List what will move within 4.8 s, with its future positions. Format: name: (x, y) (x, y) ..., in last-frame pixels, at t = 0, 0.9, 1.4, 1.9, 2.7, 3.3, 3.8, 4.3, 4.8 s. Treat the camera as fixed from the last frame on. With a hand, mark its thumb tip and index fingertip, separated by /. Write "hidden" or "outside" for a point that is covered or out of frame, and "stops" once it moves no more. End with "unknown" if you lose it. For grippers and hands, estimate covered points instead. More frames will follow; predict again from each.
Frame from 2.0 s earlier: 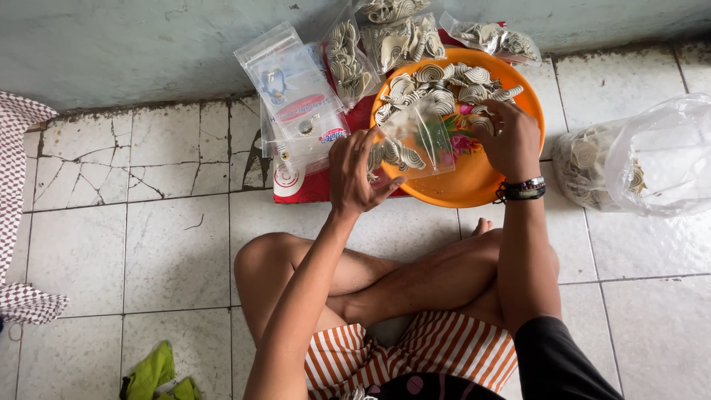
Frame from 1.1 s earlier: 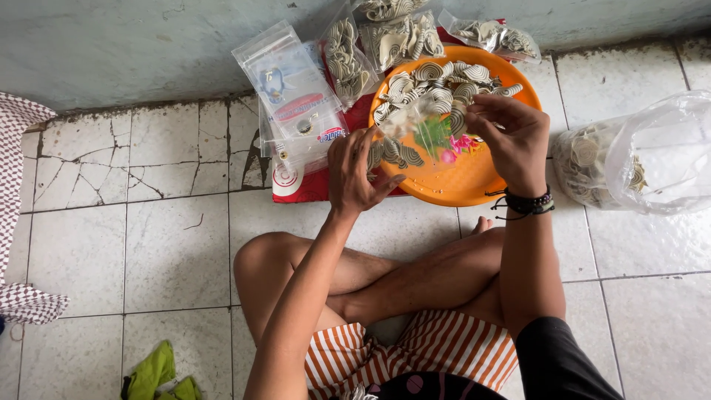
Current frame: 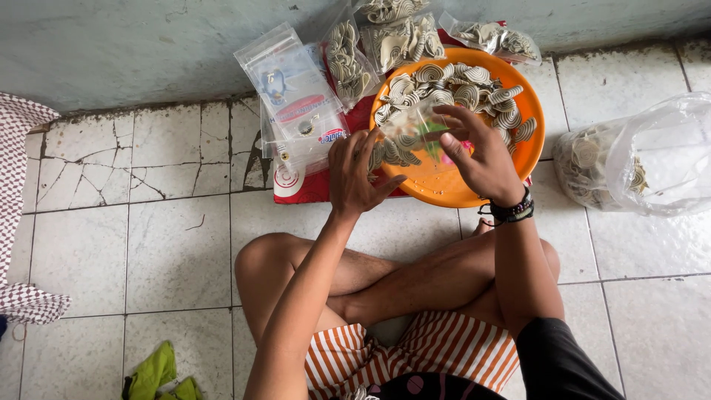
right hand: (438, 132)/(433, 104) (418, 142)/(411, 121) (418, 152)/(407, 126) (466, 142)/(481, 112) (472, 146)/(463, 144) (479, 139)/(461, 123) (488, 152)/(480, 140) (470, 161)/(464, 147) (463, 160)/(459, 146)

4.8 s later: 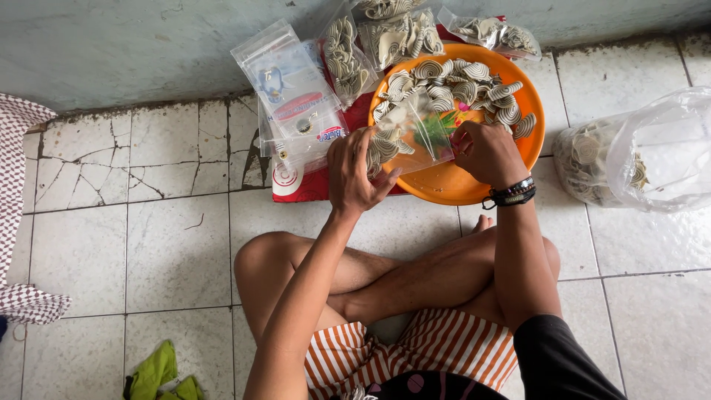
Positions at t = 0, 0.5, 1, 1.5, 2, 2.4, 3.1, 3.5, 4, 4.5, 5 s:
striped spiral cracker: hidden hidden hidden hidden hidden hidden hidden (504, 131) (488, 135) (481, 125) (445, 128)
right hand: (462, 158)/(458, 143) (465, 152)/(466, 136) (453, 122)/(468, 119) (448, 121)/(457, 117) (494, 127)/(503, 101) (483, 130)/(491, 106) (477, 137)/(479, 108) (500, 132)/(509, 106) (474, 149)/(481, 132) (471, 128)/(471, 115) (439, 117)/(449, 114)

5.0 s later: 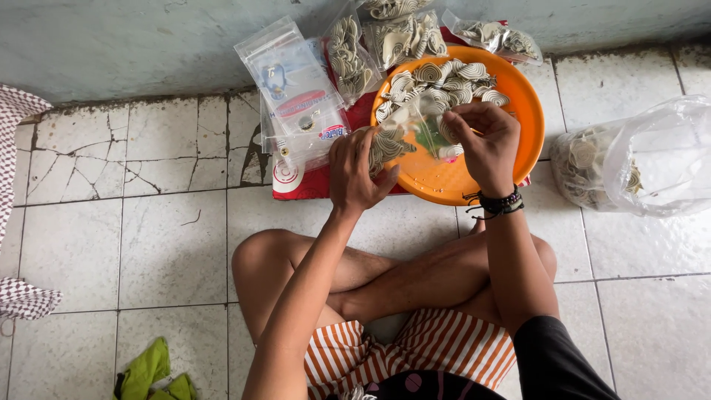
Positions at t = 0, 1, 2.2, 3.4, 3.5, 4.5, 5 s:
clear zip bag with spiral crackers: (409, 131) (409, 132) (403, 140) (401, 146) stops
striped spiral cracker: (449, 127) (442, 120) (426, 122) (424, 129) stops
left hand: (403, 167)/(376, 124) (402, 160)/(373, 125) (416, 230)/(416, 205) (396, 199)/(384, 192) (395, 202)/(390, 204) (384, 198)/(383, 203) (387, 202)/(383, 201)
right hand: (443, 115)/(453, 113) (452, 108)/(458, 96) (442, 122)/(440, 118) (439, 132)/(437, 120) (440, 132)/(440, 136) (438, 134)/(437, 131) (437, 134)/(440, 142)

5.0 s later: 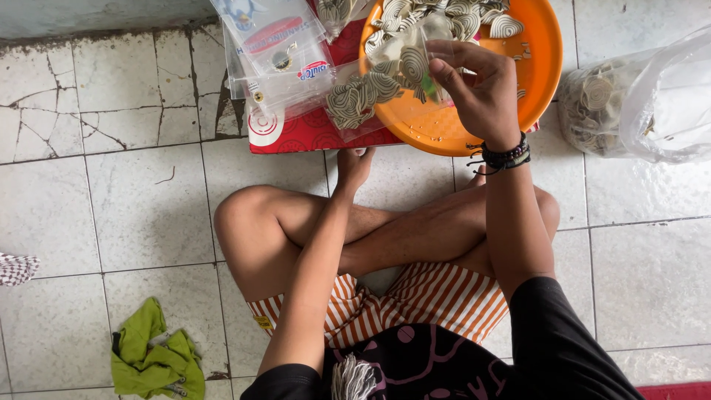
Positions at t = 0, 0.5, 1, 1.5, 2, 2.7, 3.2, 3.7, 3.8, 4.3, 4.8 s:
clear zip bag with spiral crackers: (384, 84) (383, 84) (389, 81) (410, 70) (408, 63) (395, 48) (403, 51) (405, 48) (404, 48) stops
left hand: (374, 147)/(369, 147) (378, 152)/(374, 151) (404, 164)/(393, 159) (420, 148)/(366, 90) (384, 115)/(369, 69) (375, 97)/(341, 52) (382, 102)/(348, 50) (381, 103)/(351, 48) (381, 103)/(352, 48) (381, 104)/(352, 49) (374, 106)/(354, 53)
right hand: (430, 68)/(433, 77) (428, 68)/(429, 73) (435, 60)/(434, 47) (459, 46)/(457, 65) (442, 54)/(446, 53) (504, 42)/(513, 35) (449, 99)/(465, 63) (456, 79)/(461, 60) (452, 82)/(460, 63) (427, 89)/(439, 56) (436, 80)/(443, 66)

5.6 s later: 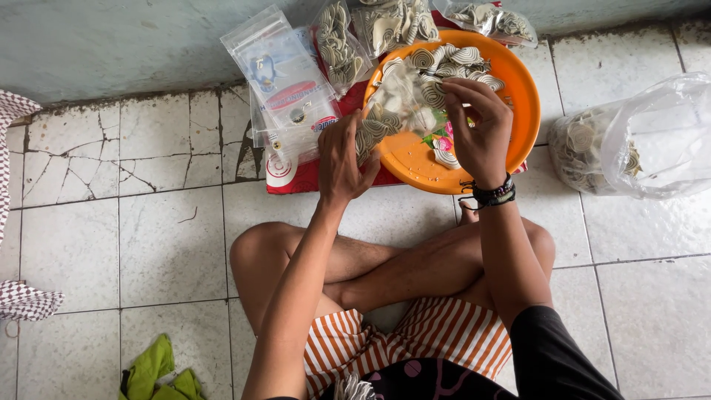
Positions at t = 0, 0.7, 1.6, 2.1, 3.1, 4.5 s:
clear zip bag with spiral crackers: (398, 108) (393, 108) (394, 123) (393, 123) (397, 127) (393, 130)
left hand: (378, 154)/(360, 110) (378, 154)/(357, 109) (380, 157)/(363, 113) (392, 159)/(365, 112) (398, 166)/(370, 112) (398, 166)/(372, 113)
right hand: (449, 92)/(444, 82) (427, 105)/(426, 89) (405, 139)/(404, 127) (407, 142)/(405, 134) (404, 152)/(408, 140) (397, 155)/(393, 148)

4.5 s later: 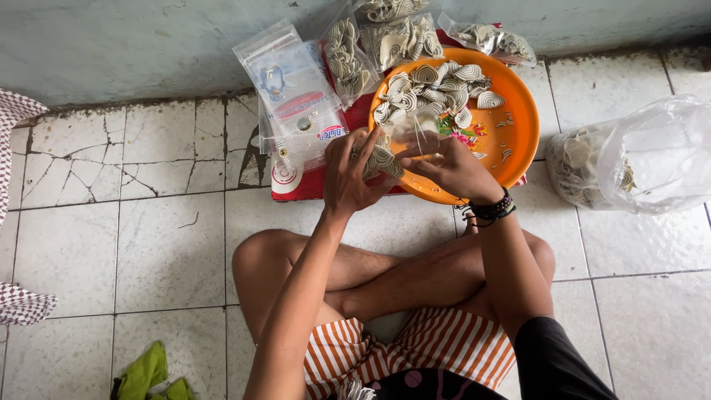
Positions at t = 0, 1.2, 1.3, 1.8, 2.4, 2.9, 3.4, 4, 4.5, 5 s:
striped spiral cracker: hidden (455, 131) (459, 132) (461, 139) (467, 153) (471, 150) (465, 144) (461, 140) (458, 142) (455, 144)
right hand: (404, 166)/(400, 159) (447, 141)/(448, 122) (457, 133)/(452, 120) (466, 146)/(464, 134) (469, 168)/(475, 148) (473, 166)/(481, 147) (473, 162)/(482, 151) (463, 149)/(475, 141) (459, 153)/(467, 138) (454, 154)/(458, 141)

